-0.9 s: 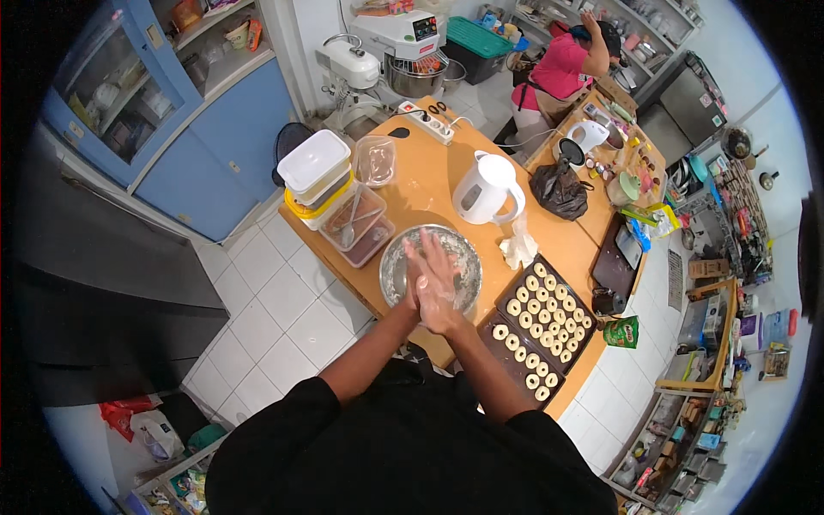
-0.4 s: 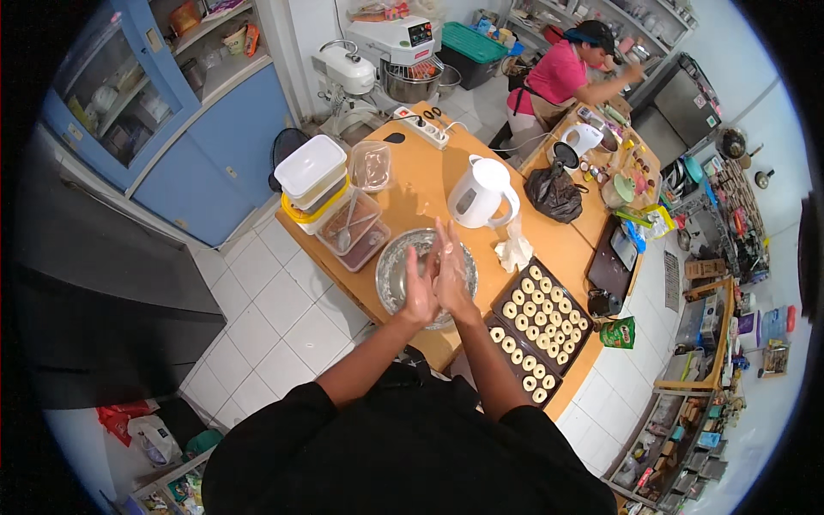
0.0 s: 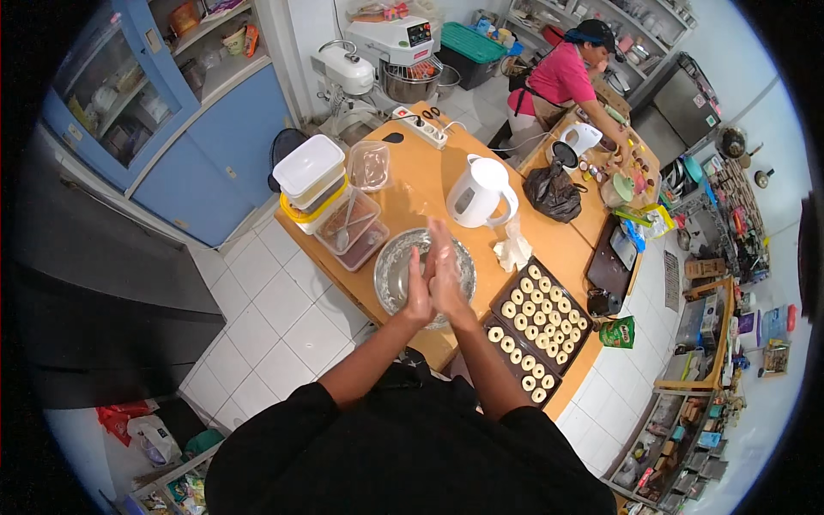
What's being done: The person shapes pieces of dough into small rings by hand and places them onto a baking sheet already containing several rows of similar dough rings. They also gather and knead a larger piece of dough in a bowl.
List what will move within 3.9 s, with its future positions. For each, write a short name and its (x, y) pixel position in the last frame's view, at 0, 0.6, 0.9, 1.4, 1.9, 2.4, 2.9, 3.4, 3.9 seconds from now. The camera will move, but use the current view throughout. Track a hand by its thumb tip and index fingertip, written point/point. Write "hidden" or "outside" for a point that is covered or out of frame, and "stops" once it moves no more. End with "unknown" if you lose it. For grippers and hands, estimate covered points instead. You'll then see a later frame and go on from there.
small round piece of dough: (437, 274) (446, 283) (442, 277) (438, 270) (435, 264) (432, 257) (426, 268) stops
left hand: (407, 249)/(434, 235) (424, 242)/(441, 224) (423, 235)/(444, 220) (427, 245)/(449, 231) (412, 235)/(451, 219) (406, 220)/(437, 236) (392, 218)/(430, 237) (390, 219)/(442, 234) (389, 219)/(434, 241)
right hand: (436, 251)/(428, 225) (462, 249)/(455, 223) (457, 253)/(449, 226) (447, 254)/(447, 218) (443, 249)/(445, 218) (521, 243)/(498, 196) (527, 259)/(498, 227) (522, 269)/(492, 242) (506, 273)/(471, 253)

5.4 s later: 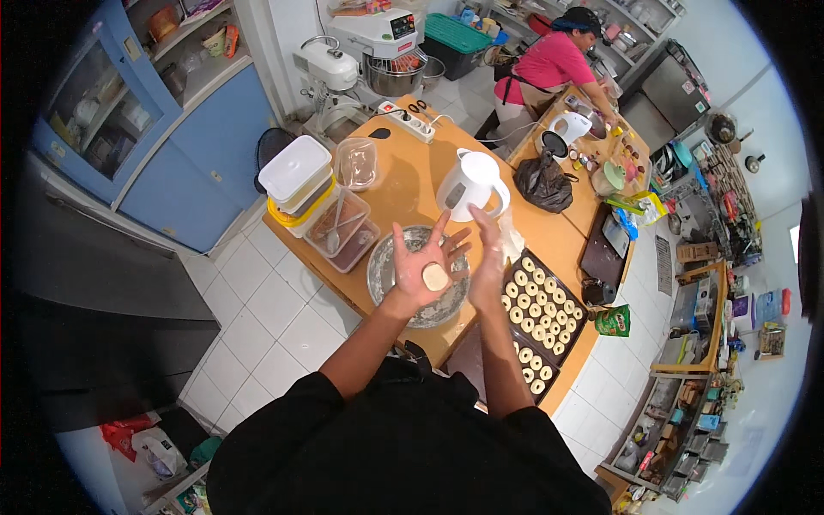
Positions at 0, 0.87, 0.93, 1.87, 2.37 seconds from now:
right hand: (492, 241)/(475, 213) (457, 217)/(453, 208) (452, 219)/(454, 209) (447, 200)/(441, 194) (438, 209)/(438, 200)

